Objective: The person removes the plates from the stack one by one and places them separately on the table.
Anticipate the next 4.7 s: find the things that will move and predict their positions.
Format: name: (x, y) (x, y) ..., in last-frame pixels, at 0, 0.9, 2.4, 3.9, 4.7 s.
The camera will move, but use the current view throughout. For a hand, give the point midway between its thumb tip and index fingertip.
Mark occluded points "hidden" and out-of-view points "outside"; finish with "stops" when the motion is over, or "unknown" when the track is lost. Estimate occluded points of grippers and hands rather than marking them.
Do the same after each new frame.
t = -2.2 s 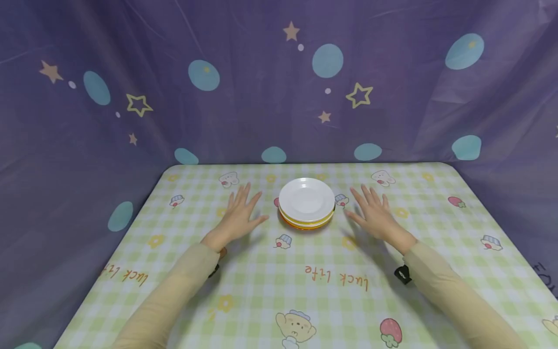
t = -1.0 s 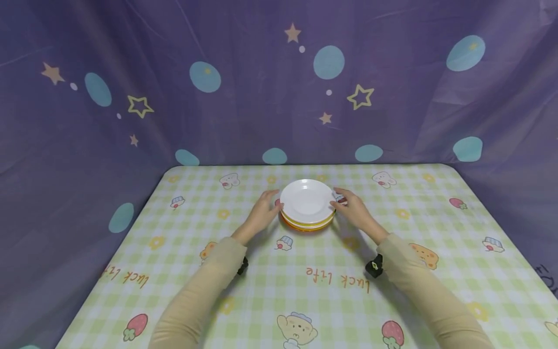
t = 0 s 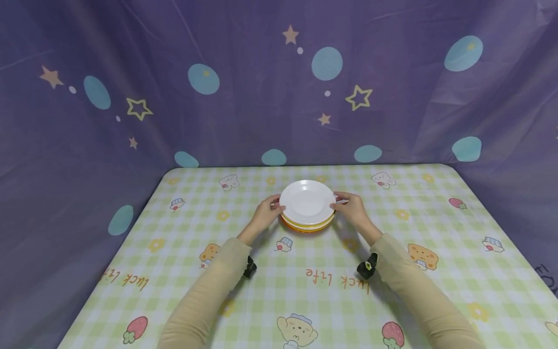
white plate: (307, 201) (311, 201) (354, 194) (373, 210) (374, 212)
right hand: (327, 199) (332, 199) (375, 192) (393, 205) (394, 208)

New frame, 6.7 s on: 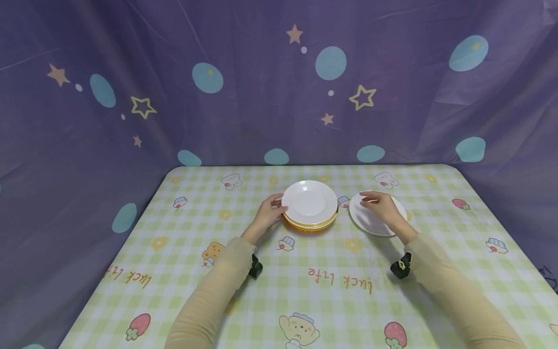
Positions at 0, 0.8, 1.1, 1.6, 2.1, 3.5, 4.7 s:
white plate: (310, 202) (310, 202) (310, 202) (310, 201) (310, 201) (316, 202) (343, 195)
right hand: (355, 198) (334, 197) (331, 195) (329, 197) (328, 199) (335, 199) (365, 193)

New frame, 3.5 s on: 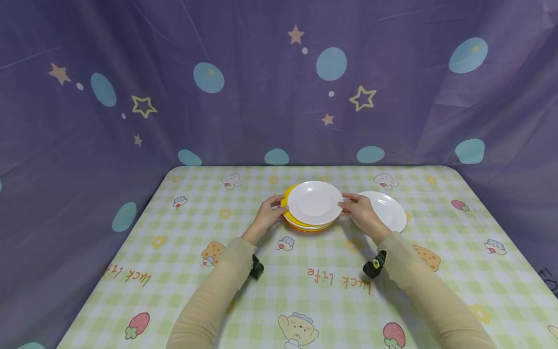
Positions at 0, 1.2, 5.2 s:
white plate: (316, 203) (343, 196) hidden
right hand: (335, 199) (364, 194) unknown

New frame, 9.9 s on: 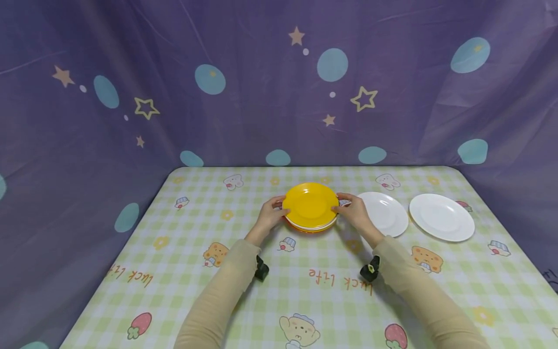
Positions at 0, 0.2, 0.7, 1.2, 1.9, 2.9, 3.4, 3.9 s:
yellow plate: (310, 205) (310, 205) (312, 205) (314, 206) (317, 207) (330, 208) (341, 212) (356, 219)
right hand: (329, 201) (329, 201) (330, 201) (332, 202) (337, 203) (350, 205) (362, 208) (377, 211)

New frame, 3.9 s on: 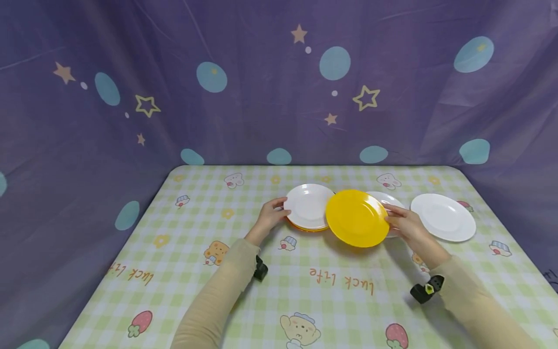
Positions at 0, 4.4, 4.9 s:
yellow plate: (357, 218) hidden (473, 279)

